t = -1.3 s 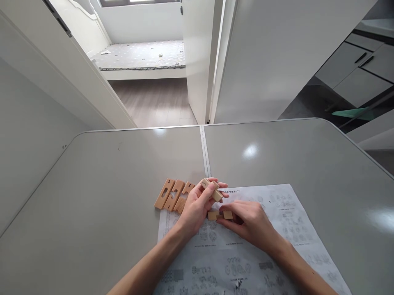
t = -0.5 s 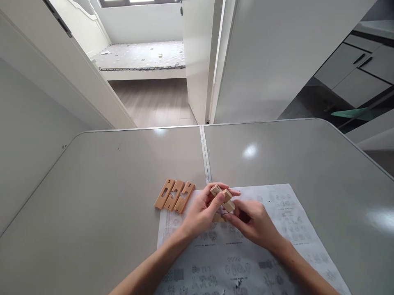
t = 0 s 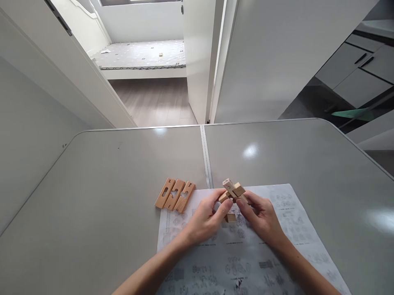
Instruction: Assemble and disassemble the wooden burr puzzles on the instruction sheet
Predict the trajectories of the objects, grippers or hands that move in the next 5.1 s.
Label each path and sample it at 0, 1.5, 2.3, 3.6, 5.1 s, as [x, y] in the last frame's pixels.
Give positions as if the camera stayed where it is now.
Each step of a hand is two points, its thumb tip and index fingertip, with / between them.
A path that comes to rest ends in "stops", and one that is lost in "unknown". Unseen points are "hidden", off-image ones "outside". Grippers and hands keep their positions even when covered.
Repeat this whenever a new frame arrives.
light notched wooden block with number mark: [234, 193] [233, 193] [241, 206] [233, 196] [235, 197]
light wooden block with wide notch: [232, 193] [234, 193] [244, 199] [235, 193] [233, 191]
left hand: [232, 201]/[237, 196] [231, 202]/[233, 203] [235, 207]/[241, 202] [233, 203]/[235, 210] [233, 201]/[233, 208]
right hand: [237, 200]/[244, 214] [241, 198]/[243, 213] [250, 202]/[260, 227] [241, 197]/[248, 220] [236, 204]/[238, 207]

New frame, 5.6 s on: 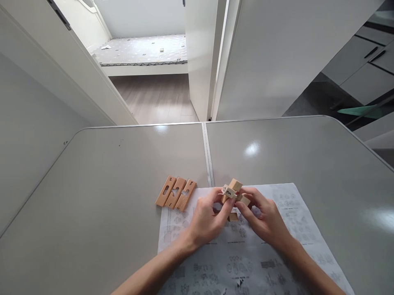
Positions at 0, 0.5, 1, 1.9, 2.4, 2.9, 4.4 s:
light notched wooden block: [231, 217] [231, 217] [231, 217] [231, 217] [229, 218] [235, 202] [225, 202]
light notched wooden block with number mark: [238, 197] [237, 197] [234, 202] [227, 205] [227, 207] [237, 194] [230, 194]
light wooden block with wide notch: [233, 188] [231, 186] [209, 179] [213, 180] [214, 180] [216, 186] [217, 202]
left hand: [234, 198]/[234, 198] [231, 199]/[232, 197] [212, 184]/[217, 184] [217, 186]/[219, 186] [217, 186]/[219, 187] [221, 192]/[216, 184] [248, 258]/[263, 266]
right hand: [236, 202]/[234, 197] [242, 200]/[235, 197] [238, 203]/[233, 202] [231, 209]/[225, 206] [231, 220]/[225, 207] [234, 203]/[232, 193] [226, 208]/[226, 197]

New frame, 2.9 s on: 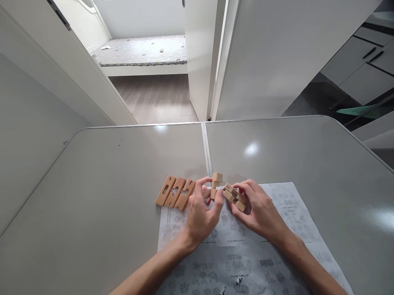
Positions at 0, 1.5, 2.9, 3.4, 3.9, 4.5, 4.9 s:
light notched wooden block: [234, 201] [224, 201] [195, 200] stops
light notched wooden block with number mark: [236, 193] [229, 193] [204, 194] stops
light wooden block with wide notch: [215, 185] [216, 201] [188, 198] stops
left hand: [220, 191]/[215, 183] [247, 256]/[262, 264] [258, 269]/[269, 272] [256, 270]/[269, 273] [258, 271]/[272, 269] [259, 271]/[273, 267] unknown
right hand: [233, 202]/[232, 192] [225, 206]/[225, 196] [224, 208]/[219, 210] stops

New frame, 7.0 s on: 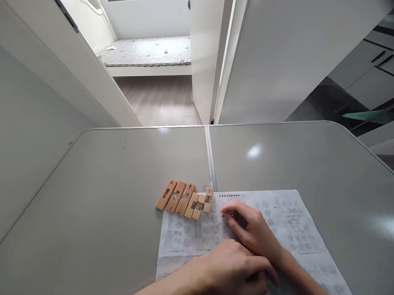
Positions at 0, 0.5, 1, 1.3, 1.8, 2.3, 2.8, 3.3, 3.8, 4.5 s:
brown wooden slat with oval slot: [166, 195] [166, 195] [169, 191] [169, 190] [170, 186] [172, 186] [170, 198] [169, 198] [148, 200] [129, 217]
brown wooden slat with notched slot: [176, 197] [176, 197] [176, 197] [177, 194] [177, 191] [179, 191] [176, 196] hidden hidden [136, 249]
brown wooden slat with side notch: [185, 199] [185, 199] [185, 199] [188, 196] [186, 199] [186, 200] [182, 197] [178, 203] [162, 200] [155, 200]
left hand: [262, 276]/[274, 283] [213, 215]/[227, 229] [178, 194]/[172, 186] [183, 195]/[171, 184] [181, 192]/[171, 179] [180, 194]/[171, 183] [174, 201]/[168, 192] [176, 197]/[170, 190] [160, 194]/[157, 189] [146, 206]/[132, 212]

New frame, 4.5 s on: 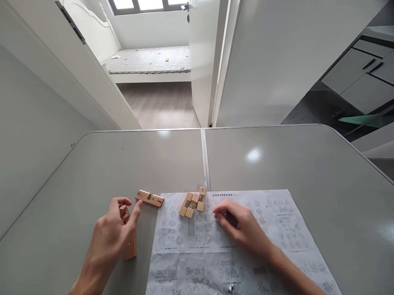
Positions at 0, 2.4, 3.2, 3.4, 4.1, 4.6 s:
brown wooden slat with oval slot: [125, 215] [143, 209] [227, 208] [224, 194] [220, 190] [220, 186]
brown wooden slat with notched slot: [130, 244] hidden [219, 238] [223, 222] [209, 228] [212, 227]
brown wooden slat with side notch: [150, 198] [171, 208] [247, 199] [249, 192] [246, 193] [238, 196]
left hand: [141, 203]/[128, 209] [161, 210]/[145, 219] [237, 194]/[235, 211] [230, 186]/[232, 187] [221, 188]/[230, 190] [222, 188]/[230, 202]
right hand: [220, 214]/[216, 219] [220, 214]/[216, 217] [252, 186]/[247, 193] [253, 183]/[249, 189] [250, 183]/[247, 191] [241, 192]/[234, 190]

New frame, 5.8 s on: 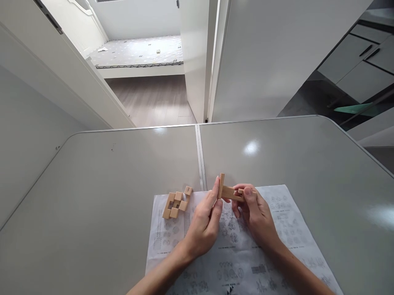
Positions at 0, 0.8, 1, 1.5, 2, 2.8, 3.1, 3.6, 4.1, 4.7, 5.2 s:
brown wooden slat with oval slot: [221, 187] [220, 187] [220, 187] [221, 187] [225, 189] [226, 189] [228, 192] [226, 192] [226, 192] [224, 191] [222, 188]
right hand: [246, 188]/[233, 192] [246, 190]/[234, 199] [247, 191]/[235, 200] [246, 192]/[233, 199] [237, 195]/[227, 202] [237, 194]/[227, 202] [236, 194]/[230, 203] [235, 194]/[230, 204] [235, 195]/[228, 203] [234, 195]/[228, 200] [231, 199]/[227, 197]

